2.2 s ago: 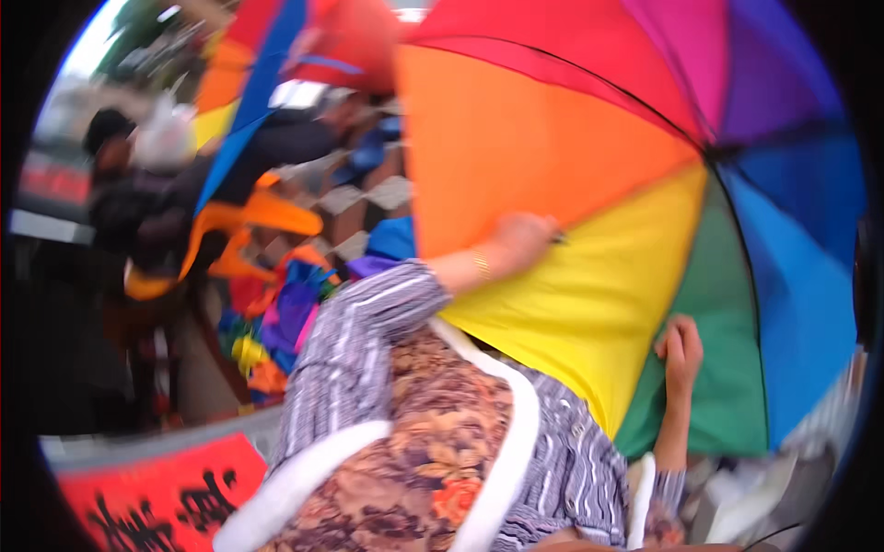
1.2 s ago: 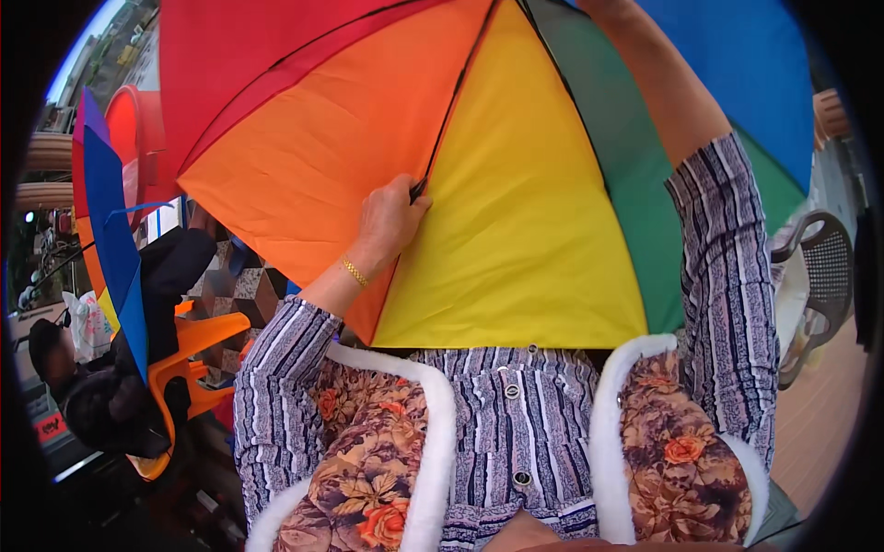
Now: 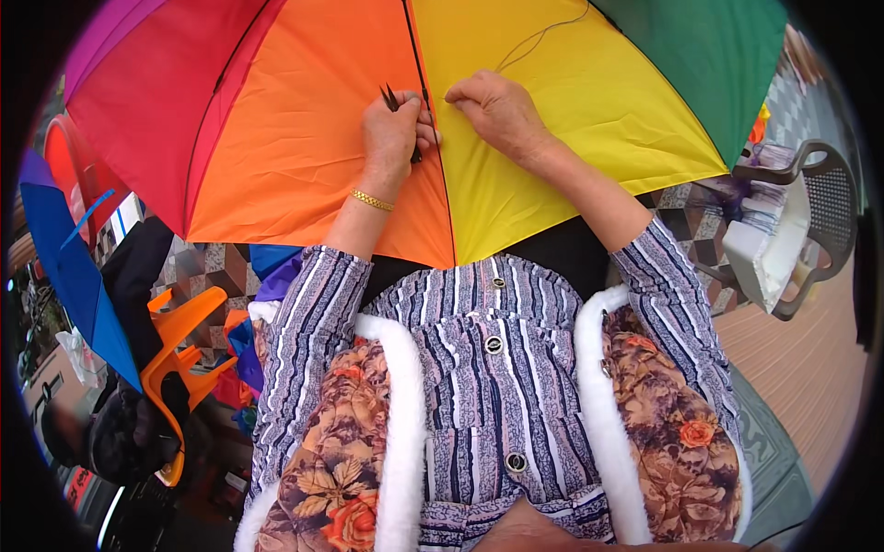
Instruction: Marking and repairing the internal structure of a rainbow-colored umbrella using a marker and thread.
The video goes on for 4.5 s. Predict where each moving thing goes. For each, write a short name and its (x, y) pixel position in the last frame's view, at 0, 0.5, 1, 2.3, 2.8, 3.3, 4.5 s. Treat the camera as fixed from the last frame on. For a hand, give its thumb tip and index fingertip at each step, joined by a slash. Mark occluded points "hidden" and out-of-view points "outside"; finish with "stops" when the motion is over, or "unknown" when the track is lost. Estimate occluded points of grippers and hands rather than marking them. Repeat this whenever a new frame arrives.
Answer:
rainbow umbrella: (428, 99) (429, 105) (429, 105) (408, 129) (397, 138) (391, 146) (421, 150)
black thread snips: (399, 117) (398, 125) (399, 124) (380, 143) (373, 146) (369, 152) (388, 142)
needle with dark thread: (518, 52) (517, 61) (518, 58) (467, 73) (453, 78) (447, 84) (520, 67)
left hand: (417, 97)/(422, 104) (414, 107)/(419, 109) (415, 103)/(418, 106) (381, 120)/(385, 124) (376, 122)/(381, 126) (373, 128)/(378, 132) (398, 120)/(401, 125)
right hand: (460, 101)/(453, 100) (451, 105)/(452, 106) (452, 97)/(450, 98) (409, 126)/(419, 126) (400, 132)/(409, 133) (397, 137)/(405, 138) (717, 40)/(719, 41)

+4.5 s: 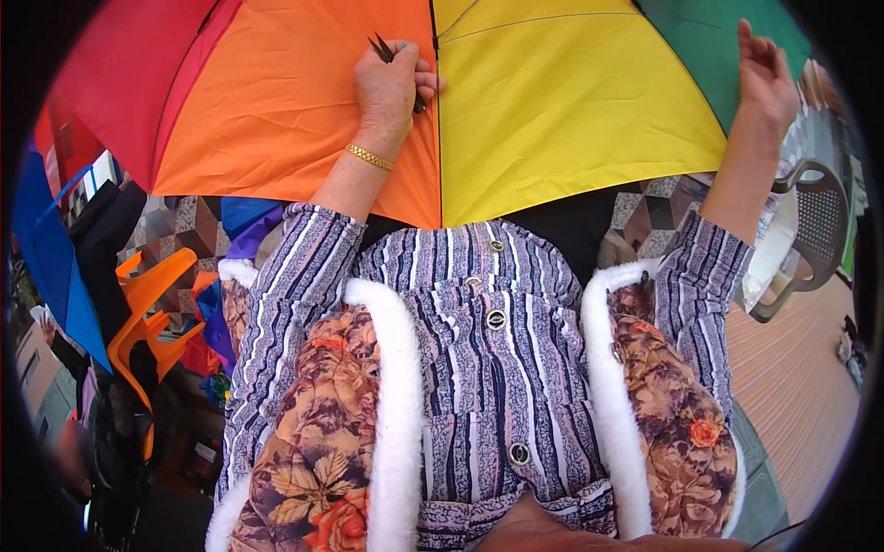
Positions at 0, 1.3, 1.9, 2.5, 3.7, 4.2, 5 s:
rainbow umbrella: (437, 80) hidden (438, 76) (457, 66) (426, 87) (431, 92) (434, 75)
black thread snips: (395, 69) hidden (398, 66) hidden (388, 46) (422, 45) (392, 66)
needle with dark thread: (552, 17) (485, 21) (518, 26) (544, 24) hidden hidden (584, 32)
right hand: (764, 41)/(767, 43) (529, 1)/(532, 2) (593, 12)/(592, 15) outside unknown

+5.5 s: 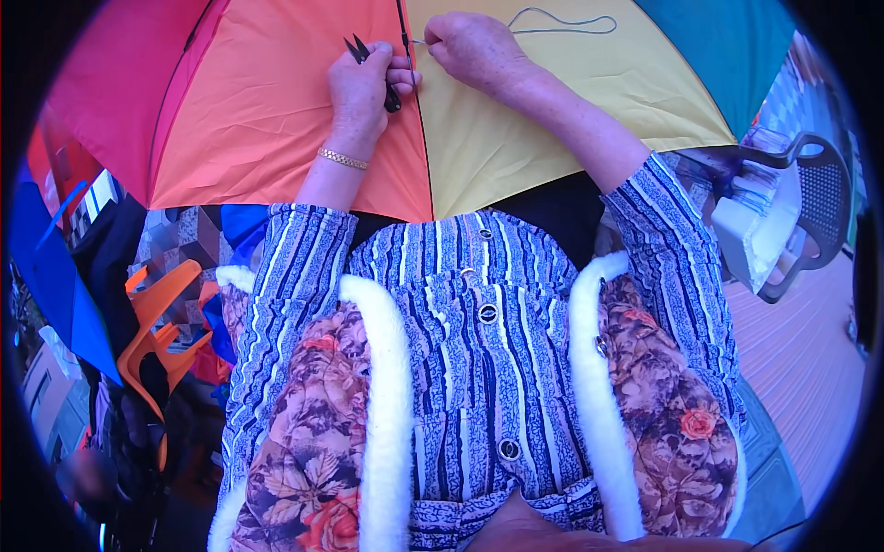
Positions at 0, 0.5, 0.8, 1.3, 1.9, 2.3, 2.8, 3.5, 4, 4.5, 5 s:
rainbow umbrella: (414, 80) (419, 81) (423, 78) (428, 73) (427, 63) (428, 68) (420, 84) (401, 92) (381, 95) (376, 100) (391, 89)
black thread snips: (372, 70) (376, 68) (379, 69) (388, 56) (385, 54) (384, 57) (369, 74) (360, 87) (346, 88) (343, 83) (355, 61)
needle with dark thread: (532, 22) (537, 24) (540, 23) (537, 19) (545, 16) (544, 9) (524, 30) (487, 48) (467, 52) (464, 58) (495, 42)
left hand: (386, 46)/(393, 50) (391, 43)/(401, 48) (394, 42)/(403, 47) (405, 31)/(408, 37) (404, 31)/(406, 35) (398, 33)/(400, 39) (375, 49)/(380, 52) (365, 62)/(371, 70) (353, 67)/(357, 71) (356, 71)/(361, 75) (376, 55)/(381, 64)
right hand: (435, 45)/(434, 40) (450, 38)/(447, 41) (449, 34)/(446, 37) (437, 28)/(438, 30) (436, 27)/(436, 26) (451, 20)/(457, 20) (427, 57)/(432, 58) (395, 73)/(404, 83) (381, 80)/(393, 90) (378, 82)/(390, 93) (404, 69)/(416, 67)

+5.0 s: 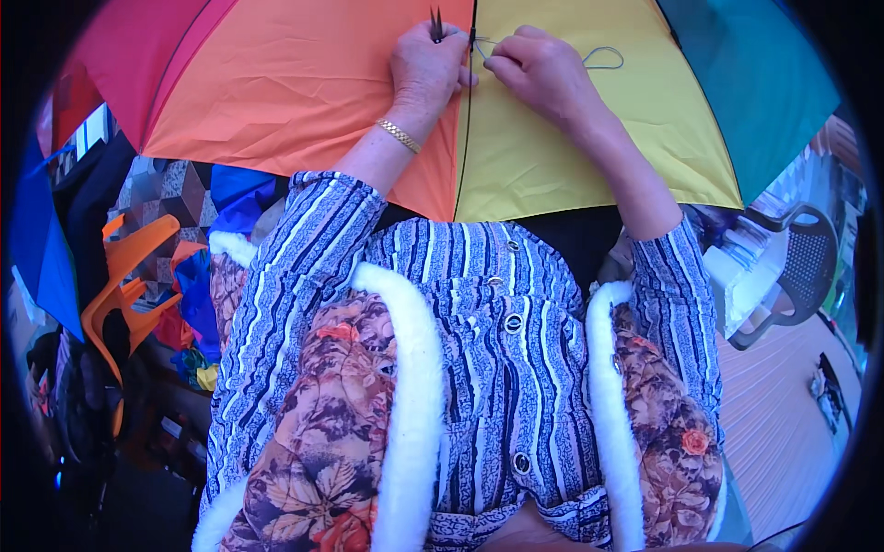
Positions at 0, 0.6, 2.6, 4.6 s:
rainbow umbrella: (467, 72) (482, 68) (489, 63) (478, 70)
black thread snips: (438, 33) (449, 36) hidden (459, 8)
needle with dark thread: (587, 58) (604, 55) (601, 28) (516, 14)
left hand: (462, 34)/(464, 44) (480, 32)/(476, 37) (501, 26)/(491, 19) (478, 22)/(470, 24)
right hand: (492, 56)/(501, 58) (520, 52)/(518, 55) (790, 54)/(785, 50) (639, 45)/(628, 37)

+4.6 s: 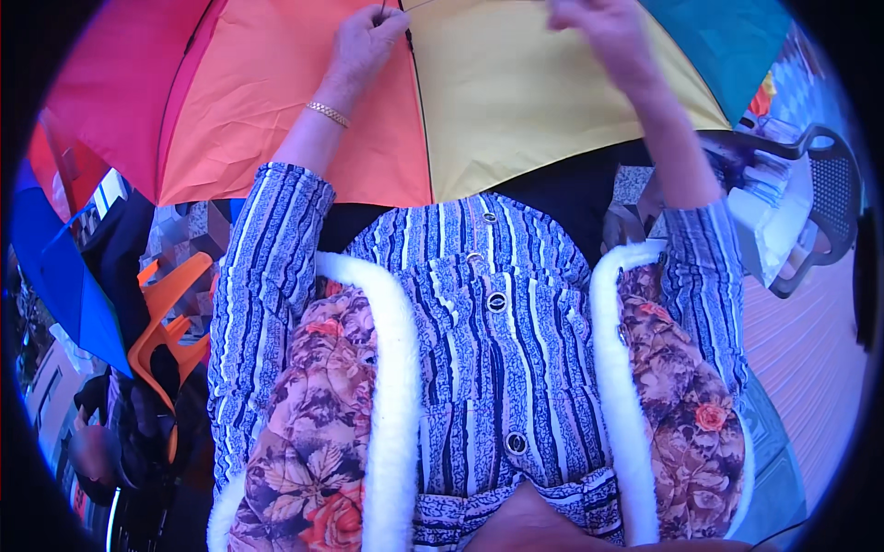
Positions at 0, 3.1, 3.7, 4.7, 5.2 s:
rainbow umbrella: (417, 69) (417, 69) (384, 37) (401, 28) (426, 63)
black thread snips: (381, 12) (401, 31) (240, 55) (228, 92) (249, 71)
left hand: (402, 21)/(399, 24) (402, 39)/(378, 37) (245, 60)/(231, 56) (230, 99)/(212, 96) (257, 81)/(241, 79)

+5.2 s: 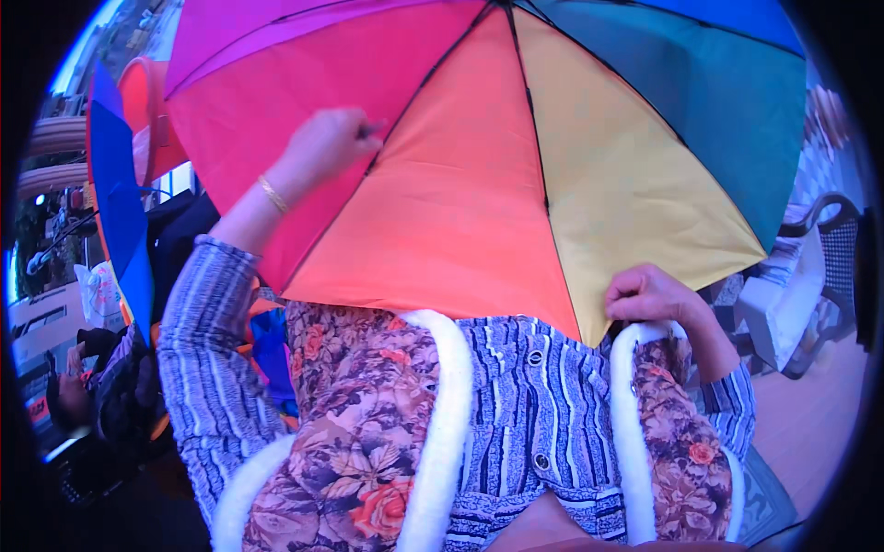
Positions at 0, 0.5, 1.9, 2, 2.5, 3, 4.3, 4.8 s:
rainbow umbrella: (497, 152) (481, 142) (441, 159) (438, 160) (439, 161) (449, 160) (431, 159) (458, 161)
black thread snips: (367, 130) (456, 42) (425, 44) (415, 47) (402, 62) (427, 50) (432, 37) (431, 49)
needle with dark thread: hidden (626, 160) (560, 141) (555, 135) (548, 119) (552, 119) (526, 111) (571, 28)
left hand: (373, 141)/(359, 133) (484, 39)/(486, 43) (449, 37)/(447, 40) (443, 38)/(441, 41) (425, 48)/(427, 50) (454, 43)/(453, 47) (449, 37)/(450, 44) (457, 45)/(458, 48)
right hand: (614, 315)/(615, 312) (555, 50)/(550, 45) (473, 40)/(473, 30) (479, 37)/(478, 26) (508, 37)/(509, 31) (511, 40)/(510, 33) (480, 37)/(475, 27) (787, 71)/(787, 68)

